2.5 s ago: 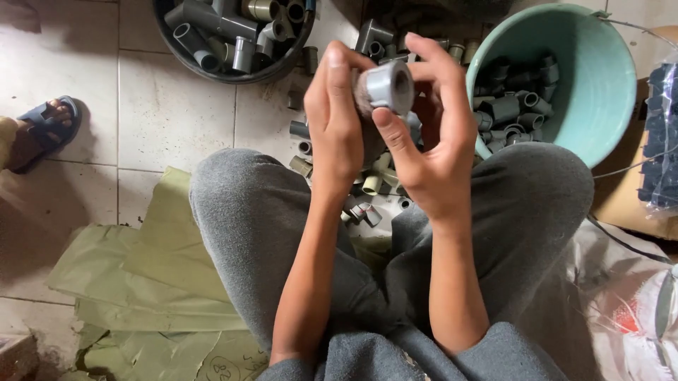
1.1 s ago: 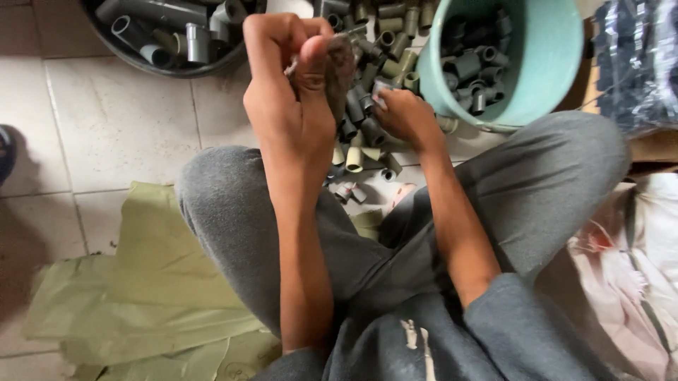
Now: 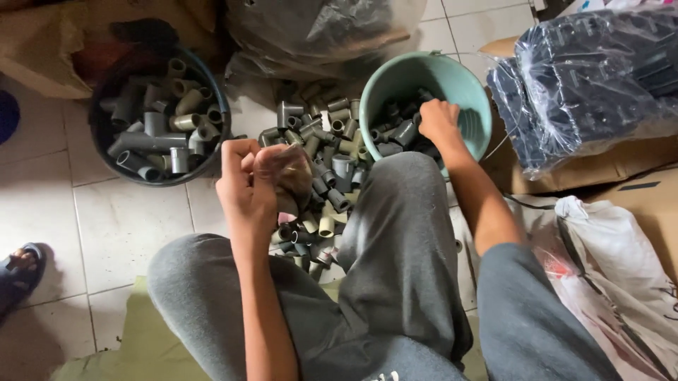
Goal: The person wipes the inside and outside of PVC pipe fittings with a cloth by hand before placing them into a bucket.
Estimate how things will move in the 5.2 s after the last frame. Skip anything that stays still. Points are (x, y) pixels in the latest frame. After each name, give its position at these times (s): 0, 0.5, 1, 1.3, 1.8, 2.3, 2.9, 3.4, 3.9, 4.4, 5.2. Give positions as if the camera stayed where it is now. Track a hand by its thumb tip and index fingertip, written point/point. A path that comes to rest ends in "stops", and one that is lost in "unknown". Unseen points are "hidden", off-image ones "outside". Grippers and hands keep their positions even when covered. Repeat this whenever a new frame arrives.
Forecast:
stained pinkish cloth: (288, 178) (292, 202) (259, 208) (257, 201) (273, 175) (266, 171) (241, 159) (253, 155) (258, 150) (261, 183) (328, 100)
small gray PVC adapter: hidden (306, 123) (284, 162) (281, 171) (272, 147) (261, 141) (244, 139) (260, 141) (266, 137) (271, 162) (341, 110)
left hand: (262, 147)/(261, 158) (299, 182)/(291, 181) (227, 167)/(233, 174) (211, 147)/(218, 156) (241, 152)/(251, 126) (211, 134)/(247, 146) (183, 130)/(228, 150) (207, 128)/(252, 146) (203, 126)/(253, 146) (216, 171)/(259, 172) (302, 28)/(348, 73)
right hand: (428, 120)/(430, 122) (323, 121)/(318, 100) (288, 158)/(272, 159) (291, 163)/(271, 167) (280, 131)/(266, 148) (264, 141)/(254, 127) (246, 166)/(239, 110) (266, 118)/(287, 153) (254, 127)/(284, 151) (270, 169)/(259, 146) (351, 103)/(328, 137)

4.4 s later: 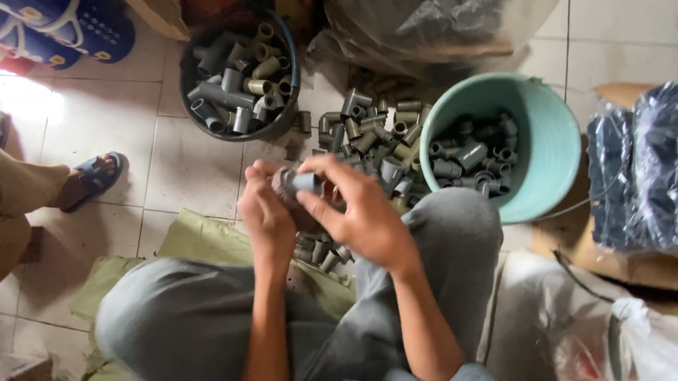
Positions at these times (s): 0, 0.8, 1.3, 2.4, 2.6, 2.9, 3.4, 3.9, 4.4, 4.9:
stained pinkish cloth: (290, 197) (371, 151) (301, 146) (309, 214) (313, 209) (321, 207) (316, 202) (317, 216) (316, 226) (317, 227)
small gray PVC adapter: (303, 183) (384, 161) (284, 87) (312, 183) (313, 176) (315, 177) (308, 181) (312, 189) (313, 193) (317, 196)
left hand: (251, 176)/(293, 184) (364, 77)/(403, 128) (246, 88)/(283, 89) (281, 176)/(295, 184) (285, 166)/(296, 179) (292, 168)/(300, 180) (303, 180)/(310, 189) (299, 188)/(306, 195) stops
right hand: (296, 195)/(294, 167) (401, 152)/(366, 178) (328, 16)/(317, 58) (309, 195)/(311, 184) (306, 184)/(307, 172) (310, 174)/(323, 186) (307, 192)/(311, 180) (318, 186)/(328, 203) (316, 197)/(323, 185) (329, 191)/(339, 203)

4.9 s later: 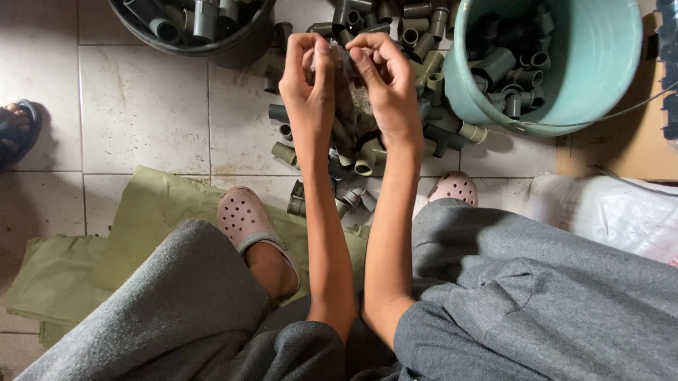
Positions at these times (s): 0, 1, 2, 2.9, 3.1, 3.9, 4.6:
stained pinkish cloth: (349, 103) (323, 94) (329, 116) (374, 129) (386, 131) (350, 115) (341, 118)
small gray PVC adapter: (345, 58) (368, 59) hidden hidden hidden hidden hidden
large blue-gray PVC adapter: (496, 66) (496, 66) hidden outside (361, 46) (365, 67) (329, 65)
left hand: (323, 44)/(329, 54) (268, 49)/(280, 63) (286, 66)/(281, 52) (376, 117)/(394, 105) (367, 110)/(399, 94) (311, 57)/(322, 37) (283, 65)/(314, 50)
right hand: (363, 46)/(370, 76) (384, 52)/(382, 60) (501, 42)/(507, 46) outside/(466, 13) (398, 51)/(406, 32) (380, 62)/(388, 43) (338, 83)/(343, 45)

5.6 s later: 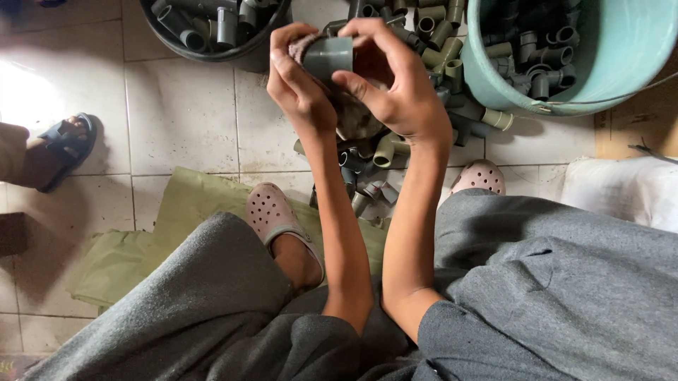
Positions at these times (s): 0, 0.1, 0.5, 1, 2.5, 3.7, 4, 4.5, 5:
stained pinkish cloth: (347, 104) (350, 108) (352, 111) (349, 114) (345, 114) (338, 116) (342, 108) (341, 107) (357, 97)
large blue-gray PVC adapter: (328, 58) (330, 59) (330, 54) (334, 53) (327, 55) (322, 61) (341, 62) (335, 52) (379, 47)
left hand: (277, 54)/(312, 36) (277, 52)/(317, 39) (280, 45)/(320, 38) (291, 49)/(321, 44) (285, 49)/(317, 39) (284, 50)/(310, 33) (320, 48)/(318, 23) (286, 52)/(312, 16) (341, 77)/(350, 55)
right hand: (333, 79)/(340, 39) (334, 85)/(342, 35) (332, 74)/(341, 31) (324, 65)/(338, 37) (334, 70)/(330, 27) (340, 61)/(339, 45) (350, 47)/(344, 66) (343, 77)/(344, 41) (405, 33)/(405, 28)

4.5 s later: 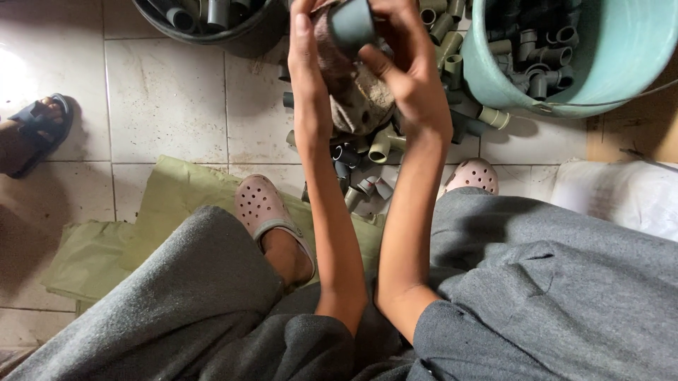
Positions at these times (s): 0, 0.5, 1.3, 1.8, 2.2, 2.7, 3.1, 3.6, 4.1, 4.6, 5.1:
stained pinkish cloth: (353, 87) (373, 76) (375, 89) (369, 98) (376, 101) (377, 94) (383, 86) (368, 91) (373, 59) (355, 82) (347, 76)
large blue-gray PVC adapter: (352, 25) (400, 22) (394, 44) (393, 58) (393, 62) hidden hidden hidden hidden (355, 40) (348, 39)
left hand: (298, 22)/outside (359, 52)/(367, 30) (378, 50)/(391, 50) (369, 53)/(381, 51) (385, 43)/(393, 42) (357, 40)/(369, 44) (353, 30)/(355, 48) (326, 27)/(329, 24) (384, 34)/(372, 10) (320, 25)/(332, 28) (305, 27)/(324, 30)
right hand: (360, 53)/(361, 14) (429, 7)/(427, 4) (420, 6)/(375, 23) (418, 11)/(371, 46) (398, 22)/(349, 45) (390, 40)/(366, 30) (402, 31)/(385, 36) (381, 38)/(361, 45) (408, 9)/outside (354, 56)/(358, 30) (341, 61)/(348, 20)

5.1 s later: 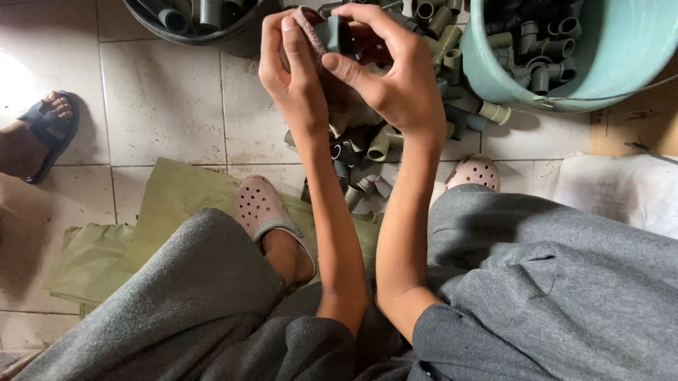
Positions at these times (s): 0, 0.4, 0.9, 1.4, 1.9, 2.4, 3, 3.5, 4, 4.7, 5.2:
stained pinkish cloth: (334, 74) (336, 79) (338, 80) (343, 73) (333, 76) (328, 79) (328, 79) (328, 75) (333, 82) (348, 64) (346, 69)
large blue-gray PVC adapter: (333, 35) (344, 45) (337, 44) (353, 46) (331, 38) (323, 39) (332, 43) (331, 42) (332, 39) (356, 32) (376, 25)
left hand: (287, 24)/(308, 27) (290, 23)/(317, 23) (288, 26)/(312, 25) (307, 24)/(324, 20) (279, 30)/(305, 35) (271, 31)/(299, 36) (273, 30)/(301, 37) (276, 28)/(299, 35) (284, 28)/(302, 15) (303, 24)/outside (341, 27)/(337, 13)
right hand: (326, 58)/(333, 15) (360, 85)/(335, 54) (342, 78)/(338, 14) (358, 15)/(380, 63) (330, 49)/(338, 18) (315, 58)/(338, 12) (322, 67)/(343, 17) (338, 79)/(354, 12) (332, 47)/(341, 27) (362, 15)/outside (349, 39)/outside

